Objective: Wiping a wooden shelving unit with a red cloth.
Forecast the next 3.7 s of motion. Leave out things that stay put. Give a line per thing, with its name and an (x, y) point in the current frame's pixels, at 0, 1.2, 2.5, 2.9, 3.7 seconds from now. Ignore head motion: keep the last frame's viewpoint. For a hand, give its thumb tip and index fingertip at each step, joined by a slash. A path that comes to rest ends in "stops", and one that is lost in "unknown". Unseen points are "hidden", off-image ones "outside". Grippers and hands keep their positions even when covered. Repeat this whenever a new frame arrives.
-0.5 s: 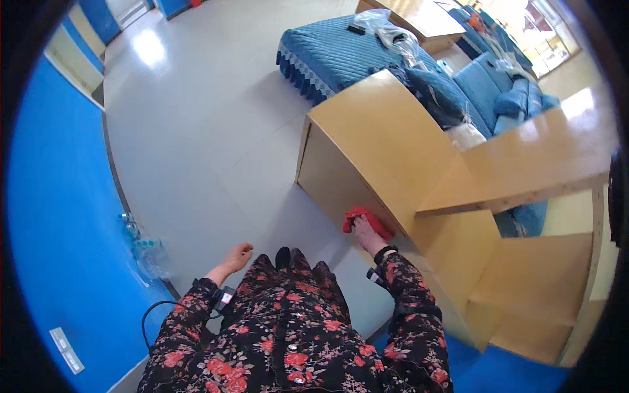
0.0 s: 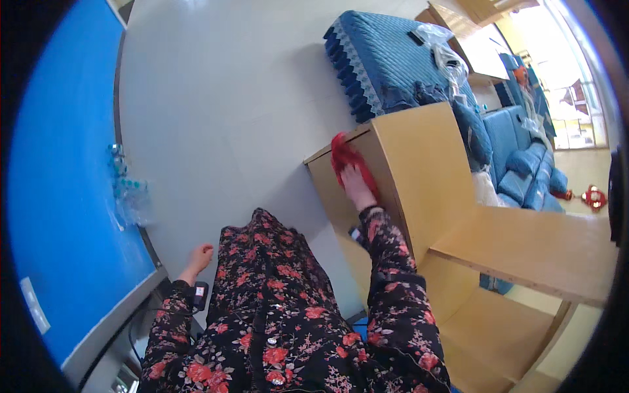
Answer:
red cloth: (349, 161) (322, 139) (385, 233) (347, 72) outside
left hand: (212, 253)/(212, 250) (213, 254)/(215, 252) (210, 182)/(213, 187) (223, 98)/(223, 105) outside
right hand: (346, 186)/(343, 171) (326, 148)/(330, 142) (385, 219)/(386, 216) (343, 69)/(342, 70) outside

